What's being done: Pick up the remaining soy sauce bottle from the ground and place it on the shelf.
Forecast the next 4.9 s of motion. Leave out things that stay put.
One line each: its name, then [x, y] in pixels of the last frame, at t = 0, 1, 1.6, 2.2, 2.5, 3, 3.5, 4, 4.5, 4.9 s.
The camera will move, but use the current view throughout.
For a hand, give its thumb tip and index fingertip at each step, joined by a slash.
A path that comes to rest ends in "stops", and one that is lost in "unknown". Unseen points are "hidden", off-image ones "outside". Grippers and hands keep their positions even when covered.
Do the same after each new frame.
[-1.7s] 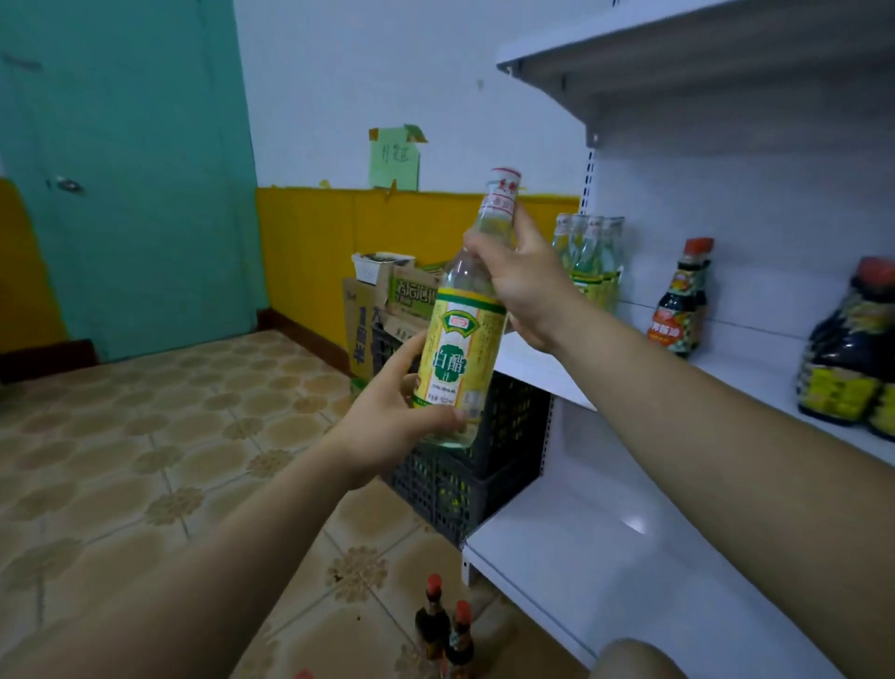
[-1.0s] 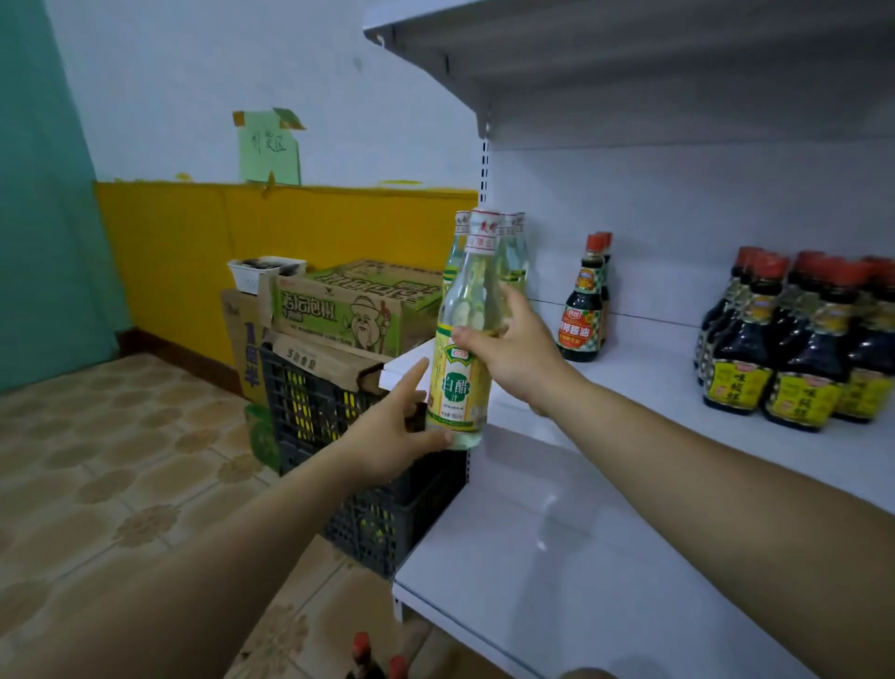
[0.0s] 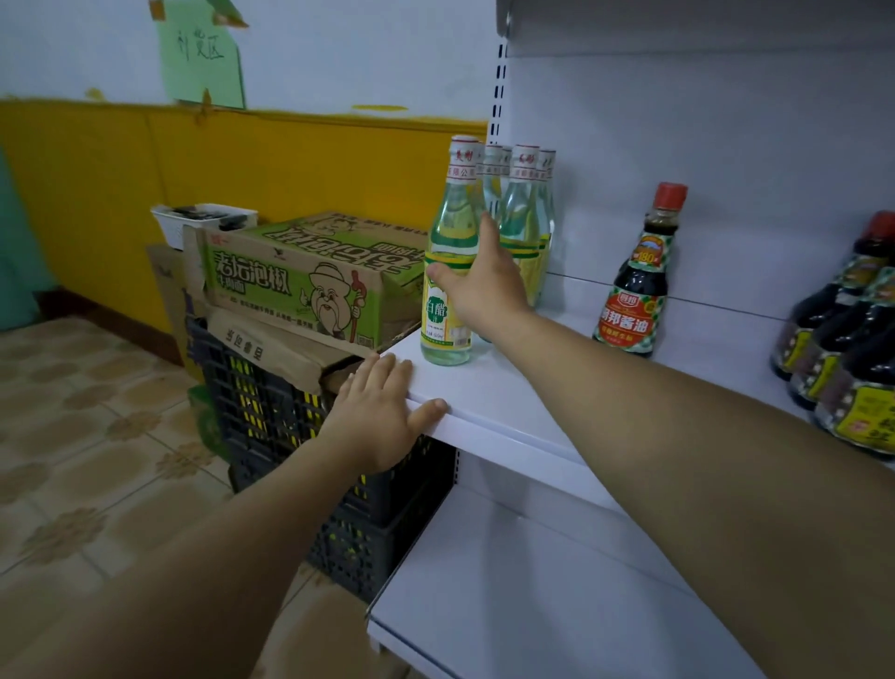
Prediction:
clear white vinegar bottle: hidden hidden outside outside outside outside outside [645, 507] outside [710, 331]
left hand: [441, 399]/[406, 356] [420, 405]/[393, 346] outside outside outside outside unknown
right hand: [431, 259]/[487, 210] [420, 276]/[483, 226] outside/[247, 635] outside outside outside unknown

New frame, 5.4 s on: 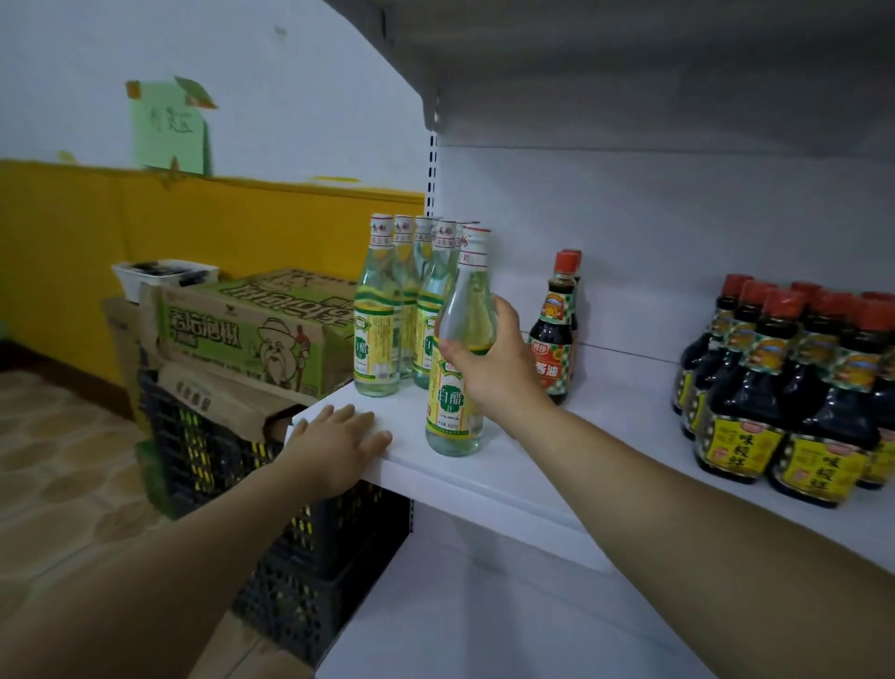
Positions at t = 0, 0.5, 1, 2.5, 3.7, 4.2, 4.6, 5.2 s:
clear white vinegar bottle: [463, 347] [425, 321] [419, 319] hidden hidden [420, 322] stops
soy sauce bottle with red-orange label: outside outside outside outside outside hidden hidden [577, 460]
left hand: [385, 430]/[373, 406] [390, 425]/[379, 398] [387, 425]/[376, 398] outside outside unknown
right hand: [440, 336]/[482, 293] [403, 317]/[455, 279] [398, 315]/[450, 279] outside unknown

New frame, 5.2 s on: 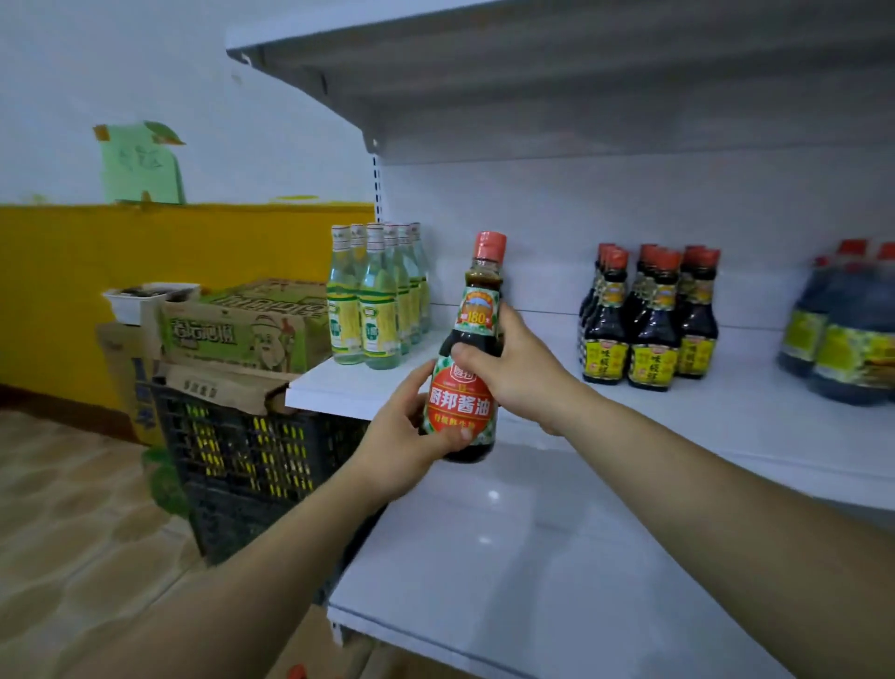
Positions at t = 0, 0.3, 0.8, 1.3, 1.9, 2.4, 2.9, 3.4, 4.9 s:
soy sauce bottle with red-orange label: [468, 354] [510, 334] [487, 323] [475, 310] stops
soy sauce bottle with yellow label: outside outside outside outside outside outside outside outside [191, 413]
left hand: [468, 434]/[449, 361] [466, 400]/[449, 370] [449, 387]/[437, 370] [450, 386]/[438, 367] [448, 388]/[435, 373] [369, 444]/[350, 407] outside/[212, 644] outside [216, 501]/[163, 424]
right hand: [450, 345]/[466, 306] [493, 332]/[512, 290] [474, 329]/[491, 304] [462, 318]/[483, 299] [458, 317]/[488, 304] [401, 354]/[427, 320] [270, 595]/[293, 535] [292, 674]/[311, 644] [131, 341]/[175, 272]

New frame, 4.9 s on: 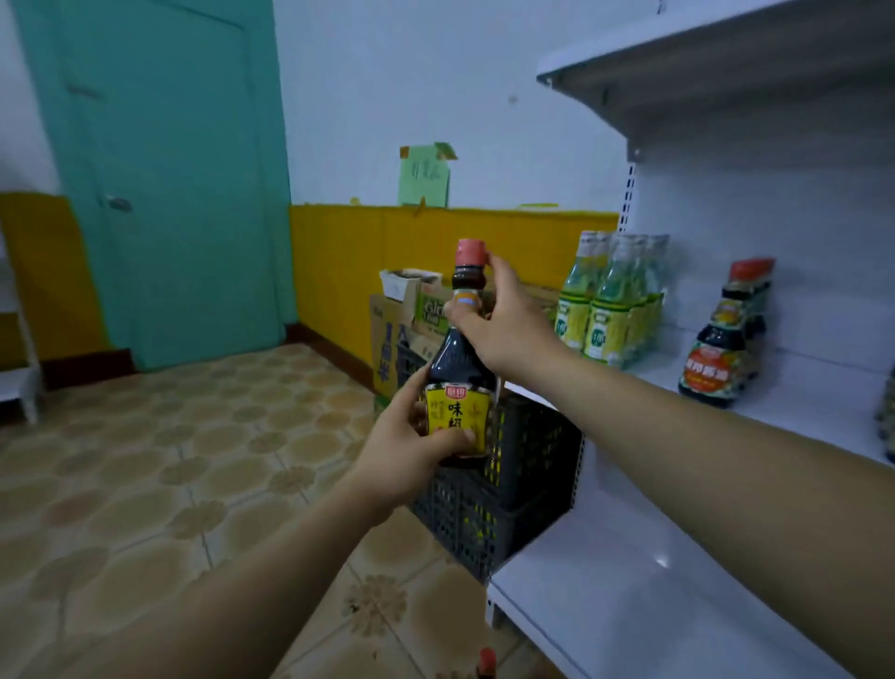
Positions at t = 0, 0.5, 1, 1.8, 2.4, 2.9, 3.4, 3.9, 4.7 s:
soy sauce bottle with yellow label: [461, 361] [675, 268] outside outside outside outside outside outside outside
left hand: [469, 436]/[442, 364] [678, 368]/[615, 278] outside outside outside outside outside outside [534, 529]/[513, 471]
right hand: [445, 295]/[476, 247] [639, 242]/[665, 209] outside outside outside outside outside outside [591, 439]/[612, 408]

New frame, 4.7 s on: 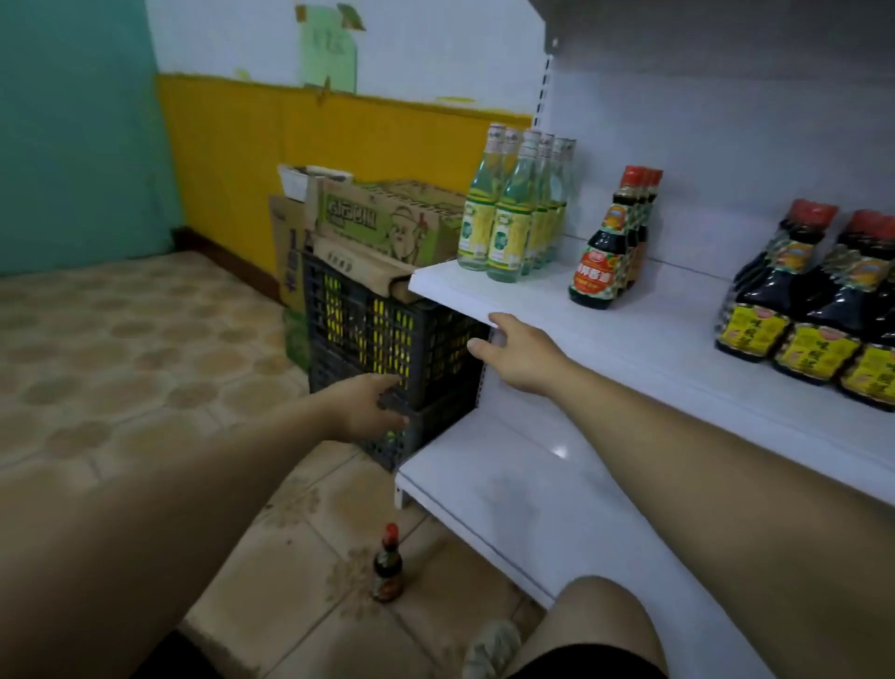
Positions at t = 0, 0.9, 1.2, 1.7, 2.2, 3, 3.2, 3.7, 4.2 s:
soy sauce bottle with red-orange label: [387, 564] [387, 564] [371, 566] [329, 436] [315, 232] [564, 225] [629, 263] [682, 292] [669, 269]
left hand: [412, 419]/[398, 371] [355, 578]/[339, 555] [350, 584]/[336, 560] [329, 512]/[297, 435] [319, 354]/[285, 253] [541, 343]/[532, 218] [595, 360]/[590, 282] [614, 347]/[599, 325] [609, 339]/[600, 317]
right hand: [467, 335]/[490, 310] [373, 546]/[379, 513] [368, 535]/[373, 527] [328, 366]/[339, 351] [281, 181]/[315, 120] [563, 165]/[582, 119] [639, 208]/[665, 165] [687, 255]/[719, 220] [662, 257]/[684, 247]

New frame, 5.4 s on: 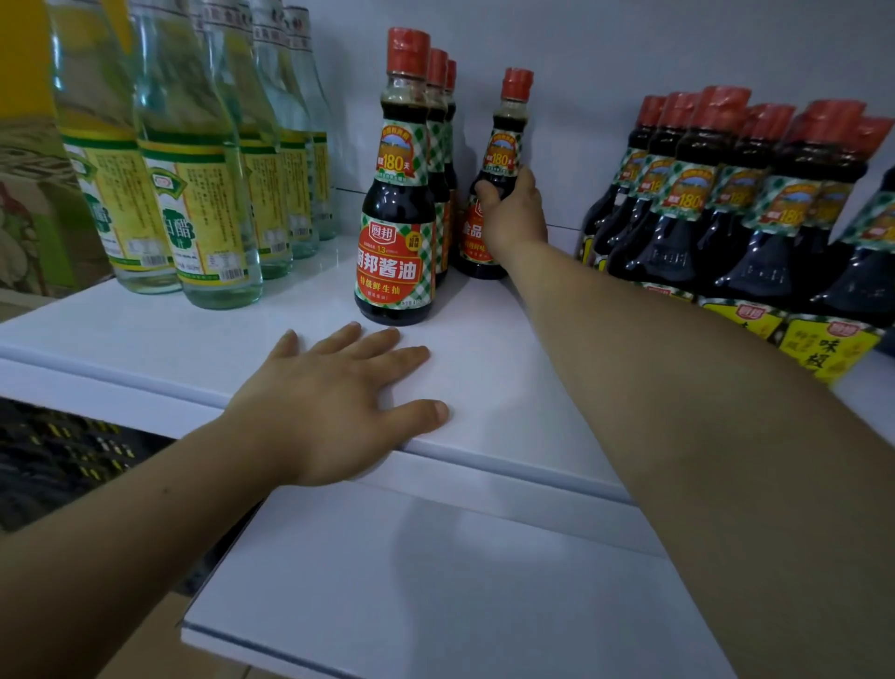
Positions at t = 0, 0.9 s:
right hand: [483, 176]/[512, 170] [456, 210]/[517, 180]

